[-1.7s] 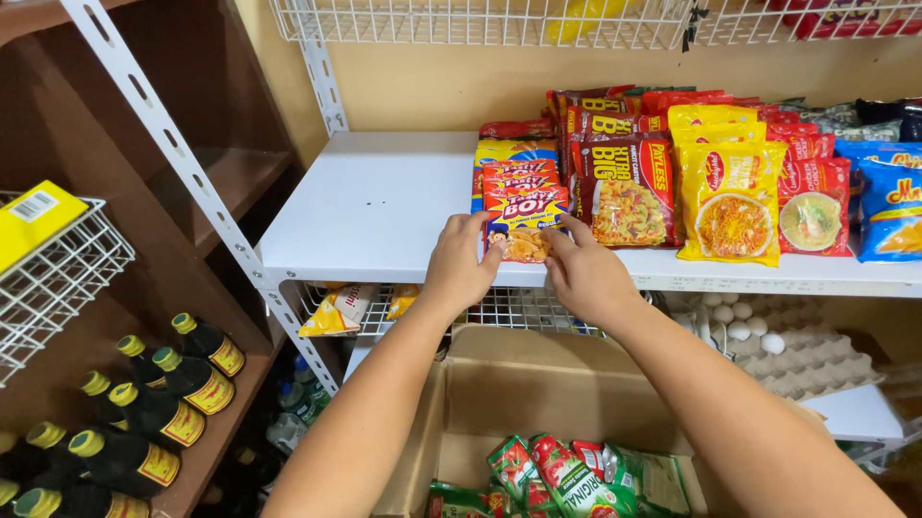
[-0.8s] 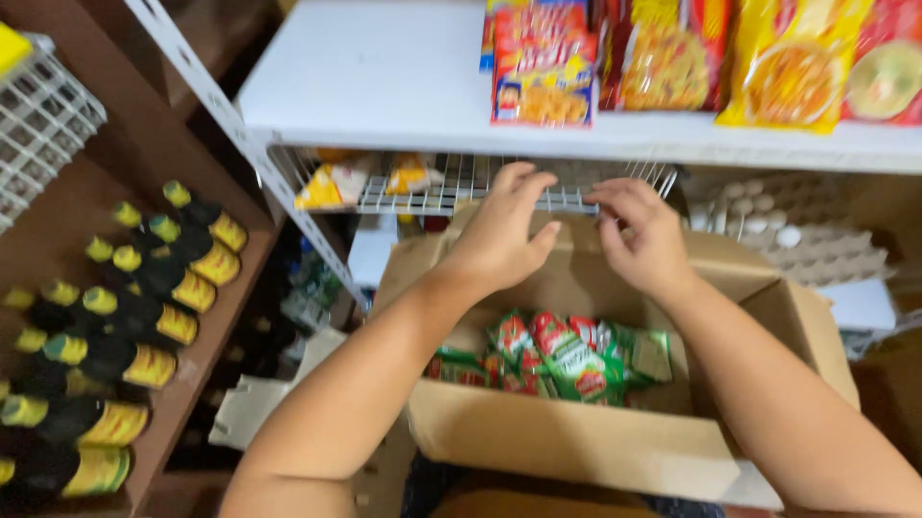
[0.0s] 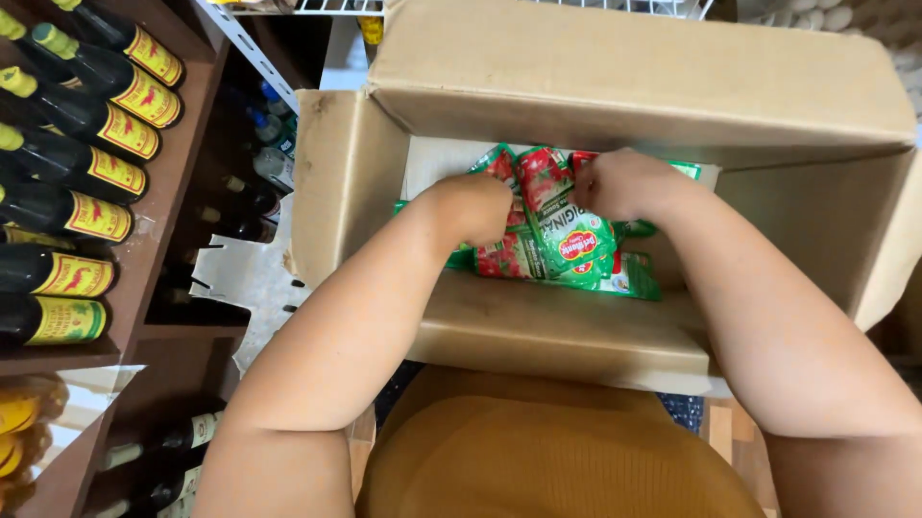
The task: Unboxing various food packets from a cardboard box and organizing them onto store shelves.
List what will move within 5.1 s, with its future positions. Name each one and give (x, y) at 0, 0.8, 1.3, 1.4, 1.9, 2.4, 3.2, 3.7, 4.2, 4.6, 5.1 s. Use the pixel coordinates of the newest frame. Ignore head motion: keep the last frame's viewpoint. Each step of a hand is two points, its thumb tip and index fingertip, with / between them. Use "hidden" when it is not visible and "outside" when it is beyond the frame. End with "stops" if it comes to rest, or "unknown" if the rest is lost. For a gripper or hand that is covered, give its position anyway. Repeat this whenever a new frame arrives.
green Del Monte tomato paste pouch: hidden (529, 209) (529, 209) (534, 210) (575, 225) (583, 219) (567, 227) (545, 222) (605, 154) (596, 190) (574, 143)
large green Del Monte Original sauce pouch: (565, 219) (617, 227) hidden hidden hidden hidden (750, 338) stops
large green Del Monte Original sauce pouch: (519, 258) (519, 258) (519, 258) (519, 258) (606, 267) (640, 277) stops
small green Del Monte sauce pouch: (498, 167) (503, 174) (512, 169) (513, 172) (504, 196) (504, 200) (499, 206) (483, 234) stops
left hand: (475, 231)/(481, 229) (465, 211)/(459, 168) (475, 199)/(482, 164) (476, 198)/(482, 165) (479, 173)/(475, 164) (471, 178)/(475, 165) (505, 175)/(496, 156) (575, 148)/(568, 149) (606, 132)/(611, 114) (590, 123)/(596, 74) (577, 96)/(566, 63)
right hand: (579, 208)/(577, 204) (620, 224)/(611, 203) (554, 202)/(537, 185) (553, 219)/(539, 183) (632, 243)/(607, 238) (635, 208)/(621, 190) (582, 223)/(548, 213) (596, 205)/(573, 196) (663, 114)/(660, 91) (644, 120)/(646, 98) (633, 163)/(616, 160)

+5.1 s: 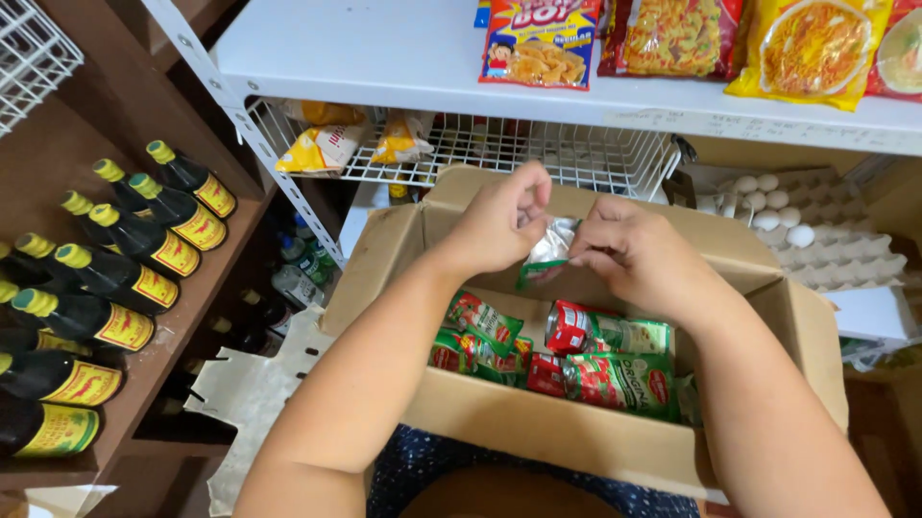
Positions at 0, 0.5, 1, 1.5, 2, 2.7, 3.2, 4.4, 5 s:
green Del Monte tomato paste pouch: (549, 250) (549, 257) (545, 285) (561, 265) (553, 239) (562, 195) (569, 276) (557, 224) (551, 242)
left hand: (550, 223)/(542, 202) (545, 249)/(527, 271) (534, 275)/(520, 287) (549, 258)/(546, 242) (539, 216)/(536, 207) (518, 178)/(517, 169) (568, 262)/(567, 231) (520, 179)/(549, 181) (528, 182)/(562, 187)
right hand: (588, 263)/(576, 260) (591, 270)/(581, 265) (579, 279)/(562, 263) (580, 253)/(585, 241) (580, 238)/(577, 213) (596, 203)/(598, 189) (577, 242)/(577, 236) (582, 201)/(593, 195) (596, 195)/(601, 194)

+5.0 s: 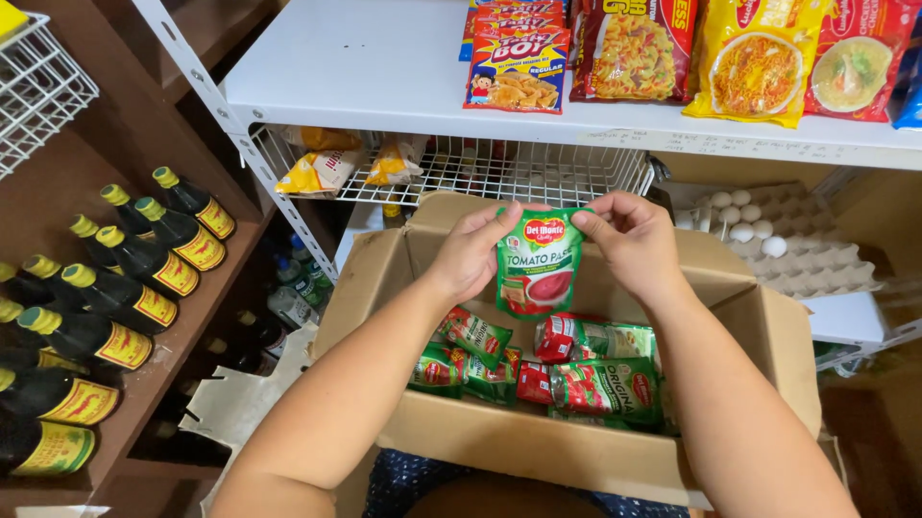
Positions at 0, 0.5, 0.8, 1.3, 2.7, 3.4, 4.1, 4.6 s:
green Del Monte tomato paste pouch: (537, 260) (525, 251) (530, 273) (523, 275) (549, 237) (472, 35) outside outside
left hand: (514, 205)/(545, 210) (492, 191)/(525, 193) (530, 235)/(534, 230) (519, 221)/(522, 228) (544, 281)/(545, 240) (463, 78)/(459, 61) (433, 4)/outside (439, 10)/outside
right hand: (578, 218)/(582, 217) (560, 231)/(567, 241) (552, 248)/(560, 251) (543, 260)/(558, 264) (593, 197)/(589, 201) outside outside outside

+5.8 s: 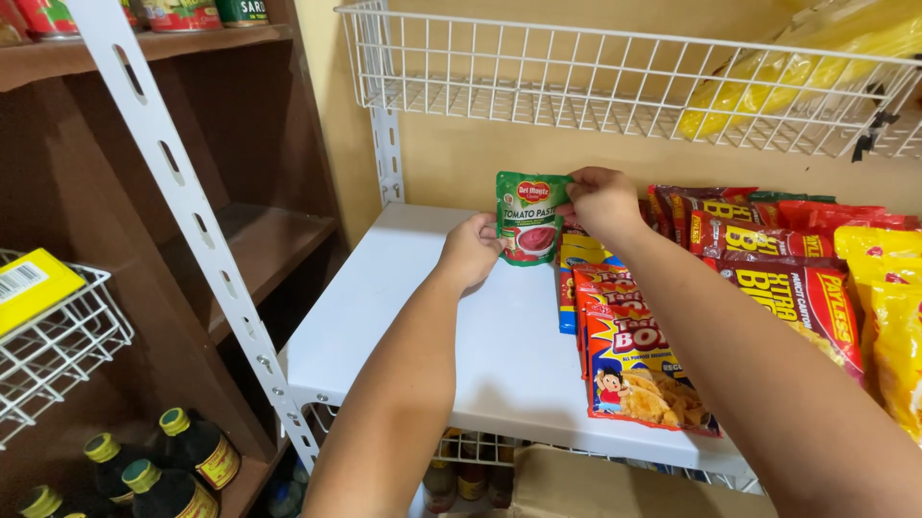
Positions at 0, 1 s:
green Del Monte tomato paste pouch: (530, 219) (554, 269)
left hand: (504, 241)/(501, 221) (635, 358)/(635, 323)
right hand: (569, 186)/(562, 184) (687, 368)/(674, 331)

